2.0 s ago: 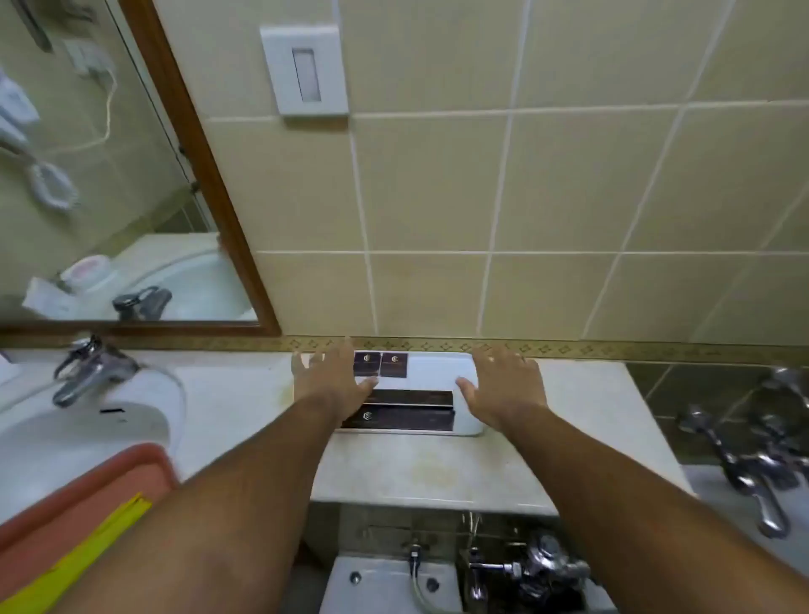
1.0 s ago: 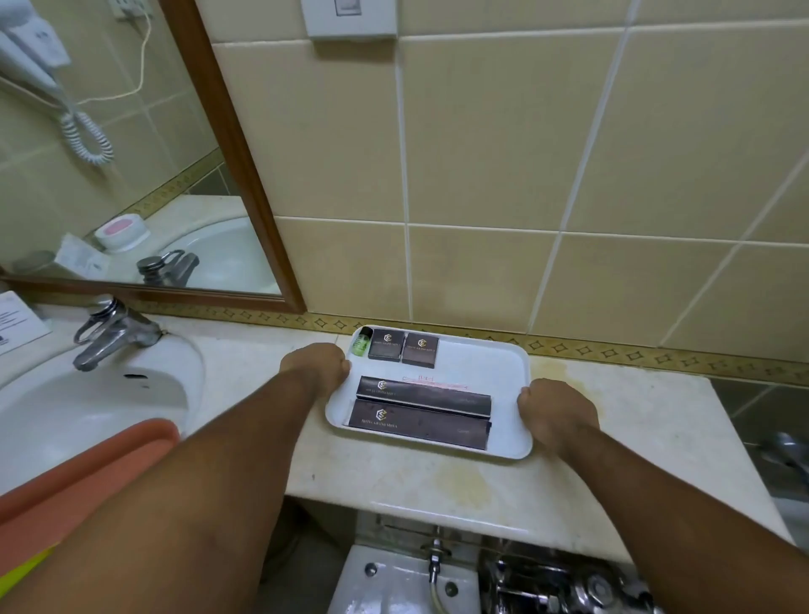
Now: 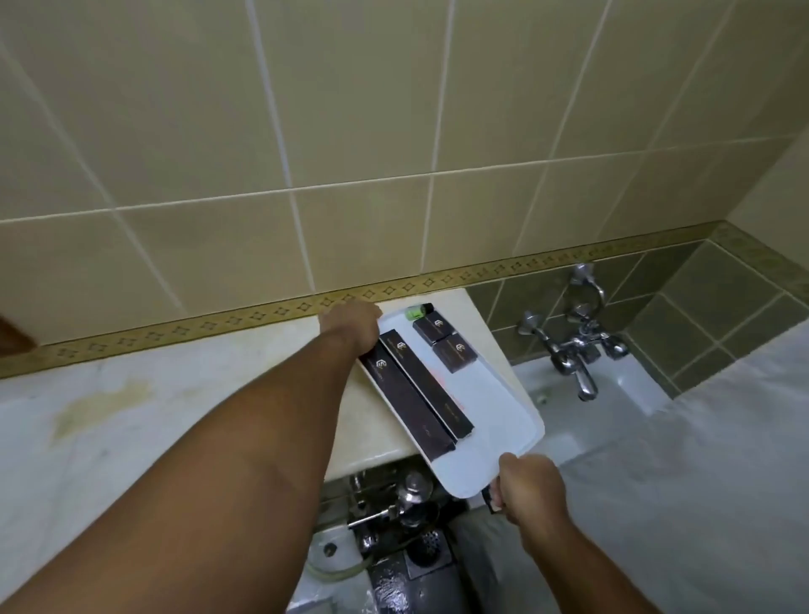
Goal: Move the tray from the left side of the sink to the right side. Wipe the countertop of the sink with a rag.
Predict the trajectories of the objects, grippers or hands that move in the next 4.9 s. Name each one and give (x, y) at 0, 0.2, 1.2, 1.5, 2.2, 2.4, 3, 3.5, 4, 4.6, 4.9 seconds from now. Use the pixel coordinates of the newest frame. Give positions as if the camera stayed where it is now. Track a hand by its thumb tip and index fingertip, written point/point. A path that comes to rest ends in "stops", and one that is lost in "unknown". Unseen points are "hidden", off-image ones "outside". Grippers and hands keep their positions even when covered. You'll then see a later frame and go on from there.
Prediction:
white tray with toiletries: (449, 396) (471, 378) (471, 343) stops
yellow cleaning rag: outside outside outside outside outside outside (321, 388) (330, 383) (291, 419) (301, 376) (262, 447)
left hand: (364, 324)/(380, 320) (402, 311)/(414, 293) (15, 581)/(37, 523) outside outside outside (194, 365)/(194, 351) (49, 468)/outside (47, 473)/outside (50, 469)/outside (50, 470)/outside
right hand: (508, 471)/(494, 489) (519, 454)/(503, 467) (173, 513)/(176, 500) outside outside outside (346, 403)/(364, 402) (297, 369)/(297, 333) (249, 439)/(240, 417) (248, 364)/(257, 333) (221, 480)/(200, 447)

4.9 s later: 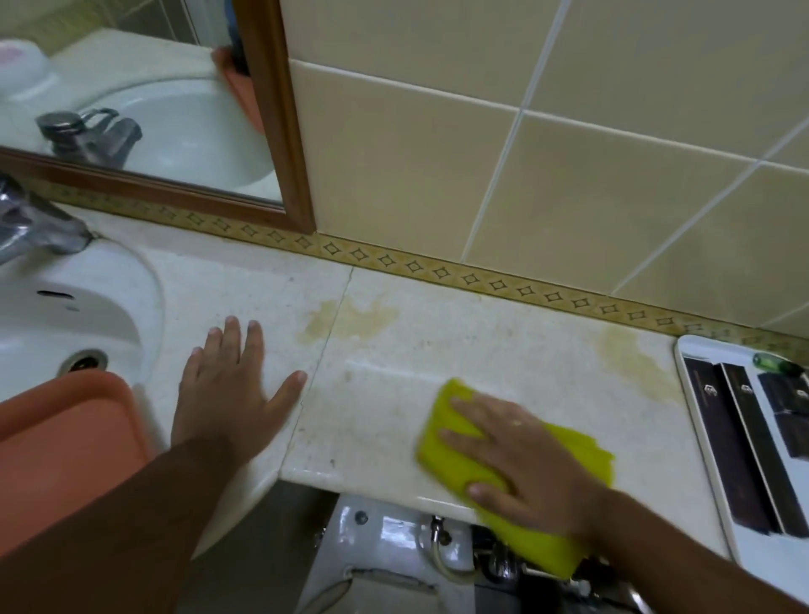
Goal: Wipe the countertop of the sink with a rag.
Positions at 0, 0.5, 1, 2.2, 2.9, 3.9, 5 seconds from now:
yellow cleaning rag: (518, 471) (554, 432) (603, 400) (332, 422) (438, 410) (420, 387) (541, 479)
left hand: (293, 370)/(249, 327) (293, 369)/(250, 324) (279, 326)/(237, 284) (244, 290)/(232, 256) (247, 289)/(233, 255) (245, 289)/(235, 254) (244, 292)/(230, 260)
right hand: (464, 484)/(440, 425) (497, 427)/(482, 381) (550, 371)/(548, 338) (293, 448)/(259, 415) (403, 421)/(370, 395) (385, 409)/(349, 379) (485, 464)/(472, 413)

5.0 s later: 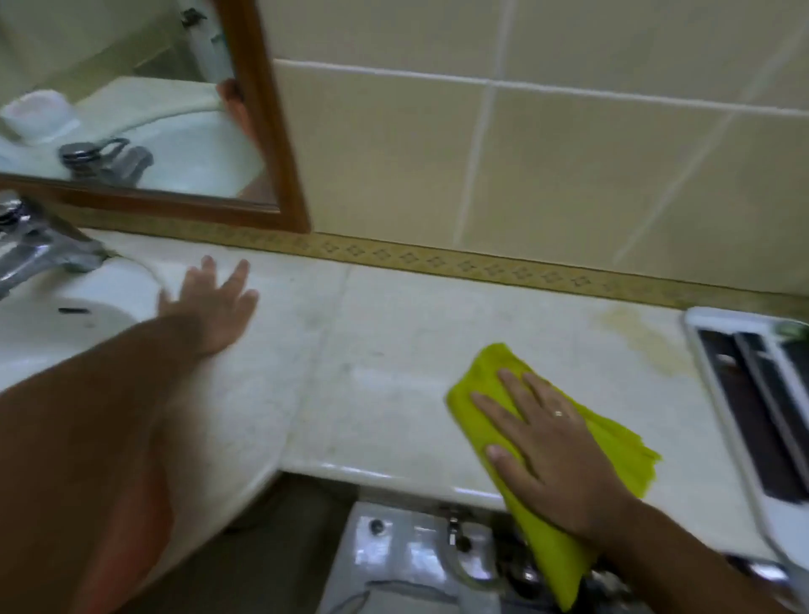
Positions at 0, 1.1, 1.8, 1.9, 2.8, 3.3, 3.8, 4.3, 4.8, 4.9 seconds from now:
yellow cleaning rag: (551, 458) (571, 375) (636, 453) (640, 405) (621, 406) (517, 392) (496, 373) (293, 338) (294, 330) (294, 330)
left hand: (248, 294)/(235, 266) (454, 358)/(442, 309) (454, 357)/(443, 308) (454, 355)/(442, 308) (457, 355)/(447, 307) (451, 349)/(442, 324) (453, 339)/(434, 345) (201, 335)/(171, 305) (344, 388)/(309, 314) (426, 388)/(394, 308)
right hand: (492, 445)/(477, 397) (560, 321)/(586, 294) (593, 404)/(600, 357) (603, 348)/(626, 313) (581, 352)/(598, 317) (586, 385)/(607, 378) (564, 390)/(593, 399) (344, 321)/(342, 289) (388, 393)/(378, 324) (490, 413)/(498, 342)

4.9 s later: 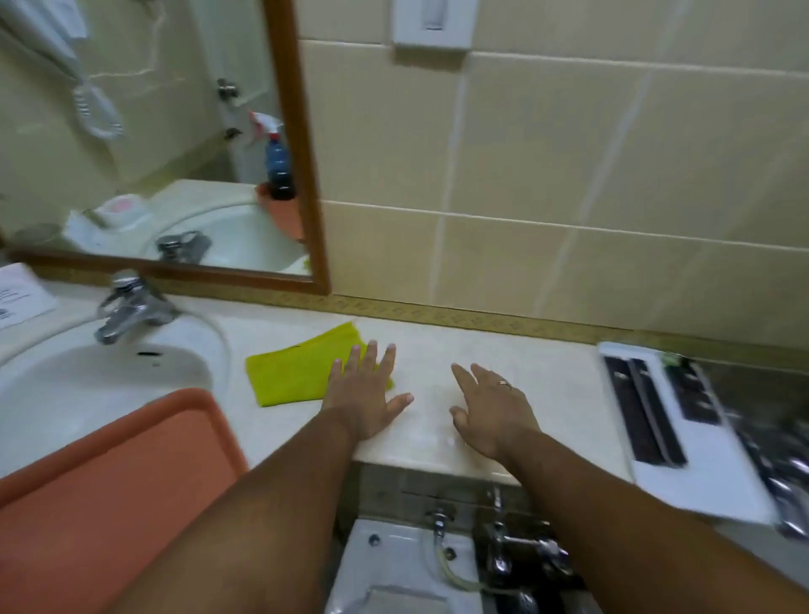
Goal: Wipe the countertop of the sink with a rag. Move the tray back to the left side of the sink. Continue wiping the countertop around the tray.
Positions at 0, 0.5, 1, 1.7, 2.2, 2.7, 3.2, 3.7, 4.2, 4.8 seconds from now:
white tray with toiletries: (680, 425) (680, 425) (680, 434) (503, 376) (476, 365) (484, 365) stops
yellow cleaning rag: (313, 367) (313, 367) (313, 367) (313, 367) (313, 367) (317, 372) (327, 379) (526, 380) (656, 427) (646, 401)
left hand: (410, 391)/(389, 342) (610, 363)/(582, 352) (591, 349)/(580, 352) (411, 394)/(419, 405) (399, 392)/(412, 397) (283, 382)/(245, 385) (284, 375)/(268, 380) (490, 357)/(487, 348) (608, 406)/(597, 379) (605, 445)/(574, 398)
right hand: (449, 403)/(454, 361) (696, 502)/(672, 522) (681, 511)/(671, 522) (589, 396)/(585, 409) (558, 382)/(553, 388) (368, 364)/(374, 349) (352, 372)/(361, 356) (584, 398)/(597, 398) (723, 438)/(736, 426) (645, 396)/(636, 364)

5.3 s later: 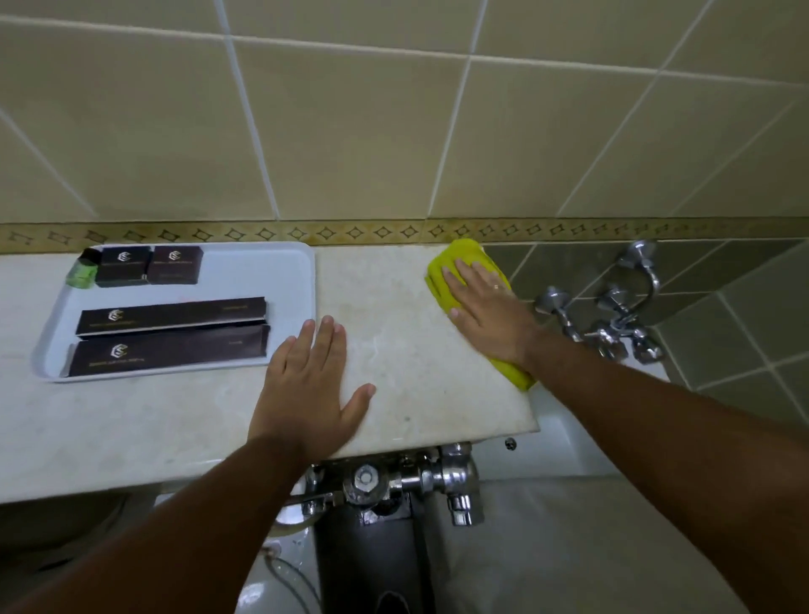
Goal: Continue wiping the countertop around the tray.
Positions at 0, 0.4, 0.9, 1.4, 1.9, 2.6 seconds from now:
yellow cleaning rag: (479, 308) (479, 316) (476, 330) (471, 335) (359, 422) (375, 422)
left hand: (367, 381)/(337, 324) (366, 385)/(335, 332) (340, 388)/(307, 318) (242, 364)/(206, 307) (244, 364)/(208, 308) (313, 389)/(273, 375)
right hand: (453, 308)/(447, 269) (459, 311)/(448, 279) (445, 318)/(446, 281) (435, 342)/(420, 306) (316, 443)/(293, 393) (398, 439)/(403, 436)

